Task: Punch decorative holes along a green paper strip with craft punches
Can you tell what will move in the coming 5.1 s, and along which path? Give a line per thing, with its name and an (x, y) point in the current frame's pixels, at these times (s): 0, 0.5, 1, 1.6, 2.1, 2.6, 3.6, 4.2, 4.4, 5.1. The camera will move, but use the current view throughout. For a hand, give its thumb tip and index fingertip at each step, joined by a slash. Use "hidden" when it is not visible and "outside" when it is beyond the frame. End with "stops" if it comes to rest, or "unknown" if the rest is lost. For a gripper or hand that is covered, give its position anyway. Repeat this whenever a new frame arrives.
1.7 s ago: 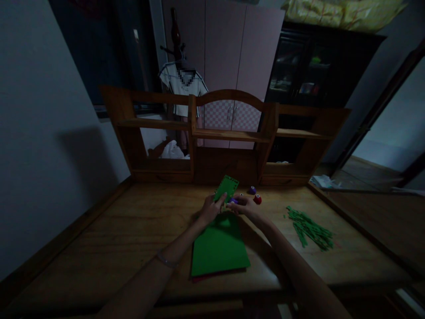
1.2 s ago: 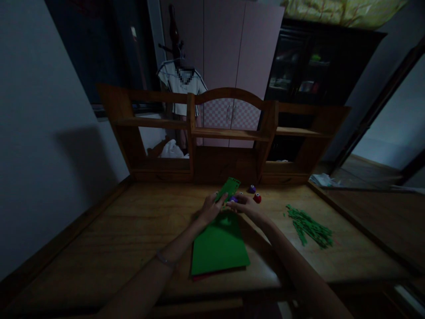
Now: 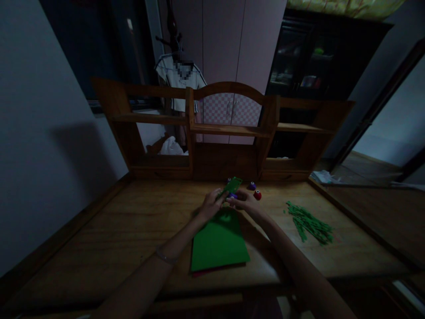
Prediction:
small green paper strip with punched holes: (231, 187) (231, 187) (231, 187) (232, 187) (230, 187) (226, 186) (224, 184) stops
right hand: (231, 200)/(228, 195) (231, 200)/(229, 196) (231, 200)/(229, 196) (231, 200)/(229, 196) (233, 199)/(230, 195) (233, 199)/(230, 197) (231, 197)/(229, 203) (239, 187)/(235, 199) stops

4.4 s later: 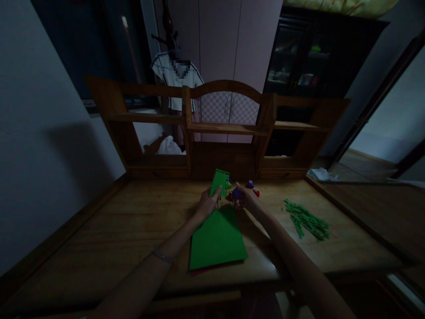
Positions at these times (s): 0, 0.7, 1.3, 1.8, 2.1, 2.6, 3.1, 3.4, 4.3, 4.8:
purple craft punch: (236, 193) (236, 194) (236, 193) (243, 189) (245, 189) (246, 189) (245, 188) (245, 189) (243, 183) (240, 185)
right hand: (238, 184)/(233, 198) (238, 185)/(233, 198) (238, 185)/(233, 197) (246, 181)/(239, 192) (246, 181)/(241, 191) (246, 181)/(242, 192) (247, 180)/(242, 193) (246, 180)/(241, 193) (247, 181)/(243, 182) (243, 182)/(241, 184)

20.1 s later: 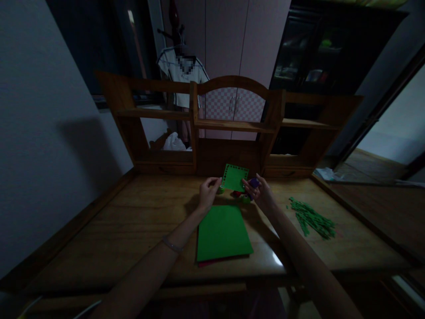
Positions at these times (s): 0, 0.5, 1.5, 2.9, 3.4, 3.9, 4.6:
small green paper strip with punched holes: (234, 177) (234, 178) (234, 178) (226, 185) (228, 184) (231, 181) (226, 178)
purple craft punch: (254, 183) (254, 182) (252, 184) (245, 188) (246, 187) (249, 185) (251, 180)
left hand: (220, 180)/(221, 181) (222, 181)/(224, 181) (219, 179)/(221, 183) (211, 180)/(212, 179) (213, 179)/(215, 180) (220, 181)/(220, 182) (225, 186)/(223, 187)
right hand: (257, 176)/(256, 180) (256, 176)/(255, 180) (254, 177)/(253, 180) (246, 181)/(244, 183) (247, 180)/(245, 182) (250, 178)/(249, 181) (255, 175)/(249, 179)

